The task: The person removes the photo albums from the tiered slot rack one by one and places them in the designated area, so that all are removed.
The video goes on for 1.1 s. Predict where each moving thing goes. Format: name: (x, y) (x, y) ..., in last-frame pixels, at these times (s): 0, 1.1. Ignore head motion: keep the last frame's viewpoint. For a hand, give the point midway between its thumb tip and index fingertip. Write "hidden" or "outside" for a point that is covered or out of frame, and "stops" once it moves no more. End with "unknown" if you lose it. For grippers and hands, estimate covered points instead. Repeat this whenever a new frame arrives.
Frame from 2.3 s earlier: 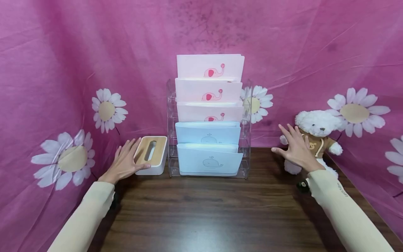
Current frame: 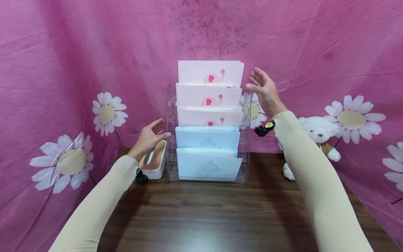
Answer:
right hand: (257, 75) (245, 68)

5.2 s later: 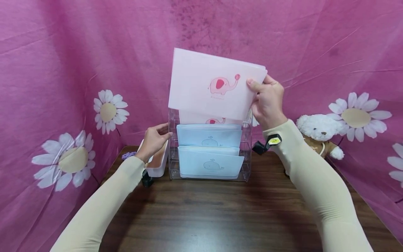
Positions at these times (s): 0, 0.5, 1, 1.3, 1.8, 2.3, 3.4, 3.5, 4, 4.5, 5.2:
pink elephant photo album: (215, 85) (211, 122) (207, 155) (206, 169) (202, 187) (198, 194) (189, 204) (188, 204) stops
right hand: (254, 71) (247, 109) (240, 138) (236, 153) (227, 169) (222, 175) (214, 190) (214, 189) (212, 186) (214, 186) (222, 179)

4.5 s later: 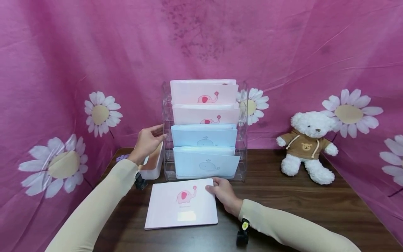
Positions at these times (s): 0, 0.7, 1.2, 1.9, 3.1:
right hand: (210, 187) (218, 179) (226, 158) (247, 95) (233, 73)

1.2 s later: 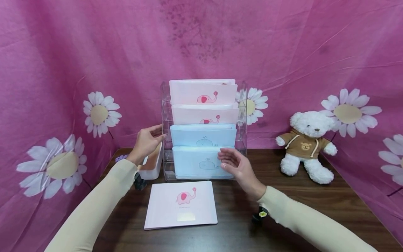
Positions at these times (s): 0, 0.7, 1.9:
right hand: (225, 158) (246, 95) (232, 73)

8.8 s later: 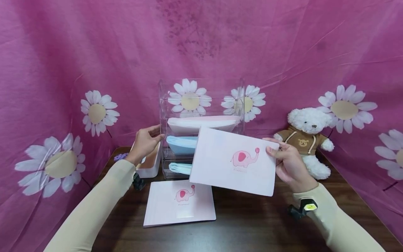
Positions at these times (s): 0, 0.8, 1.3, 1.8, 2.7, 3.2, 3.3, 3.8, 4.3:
pink elephant photo album: (234, 161) (228, 211) (231, 202) (229, 199) (232, 198) stops
right hand: (271, 144) (253, 184) (251, 181) (249, 179) (252, 179) (260, 165) (264, 157) (279, 126) (263, 112)

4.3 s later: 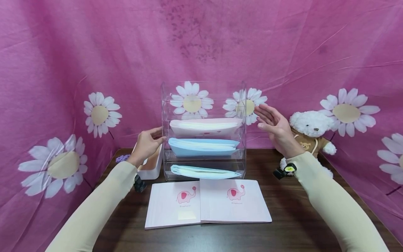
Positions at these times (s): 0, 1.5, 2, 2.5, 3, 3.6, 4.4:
pink elephant photo album: (206, 128) (205, 128) (204, 125) (205, 123) (210, 113) (217, 105) (257, 113)
right hand: (265, 114) (227, 120) (225, 114) (227, 109) (235, 97) (247, 89) (295, 96)

